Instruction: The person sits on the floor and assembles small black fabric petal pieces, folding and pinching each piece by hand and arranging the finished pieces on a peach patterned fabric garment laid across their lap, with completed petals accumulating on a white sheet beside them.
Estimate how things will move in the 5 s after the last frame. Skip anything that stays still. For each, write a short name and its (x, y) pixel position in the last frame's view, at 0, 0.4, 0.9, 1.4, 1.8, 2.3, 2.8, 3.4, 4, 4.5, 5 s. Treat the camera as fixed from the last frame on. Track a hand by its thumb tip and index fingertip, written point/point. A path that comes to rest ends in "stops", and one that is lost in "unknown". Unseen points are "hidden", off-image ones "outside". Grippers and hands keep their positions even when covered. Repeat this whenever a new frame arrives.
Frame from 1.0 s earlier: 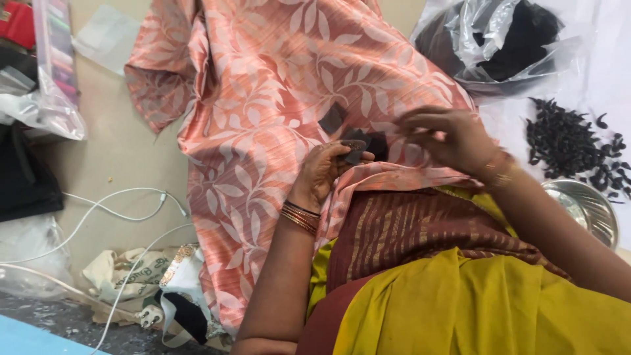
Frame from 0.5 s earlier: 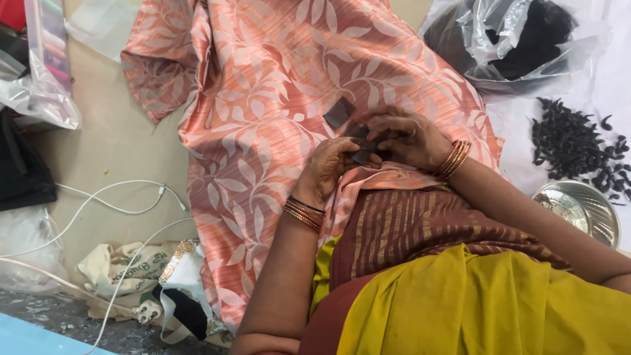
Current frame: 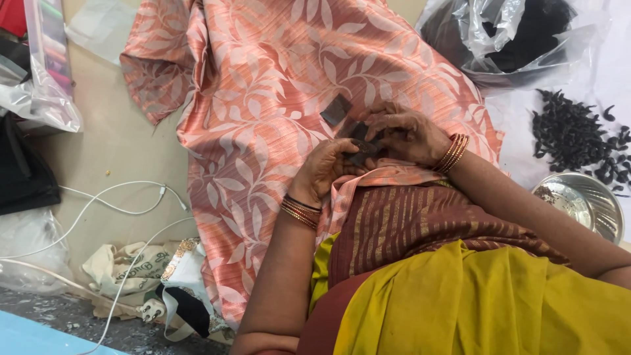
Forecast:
small black fabric square: (363, 151) (361, 145) (360, 144) (358, 137) (358, 136) (357, 138) (356, 137) (358, 138) stops
left hand: (354, 145)/(365, 148) (354, 142)/(359, 139) (358, 144)/(356, 137) (355, 139)/(351, 131) (352, 136)/(351, 127) (358, 146)/(352, 133) (358, 145)/(348, 129) (361, 148)/(355, 127) (355, 142)/(353, 128) (352, 141)/(355, 135) (357, 141)/(357, 133)
right hand: (379, 146)/(365, 130) (380, 144)/(376, 142) (379, 145)/(376, 143) (375, 143)/(372, 138) (374, 141)/(373, 136) (372, 147)/(371, 139) (371, 150)/(371, 140) (373, 145)/(372, 134) (373, 147)/(371, 137) (373, 145)/(371, 132) (373, 148)/(369, 139)

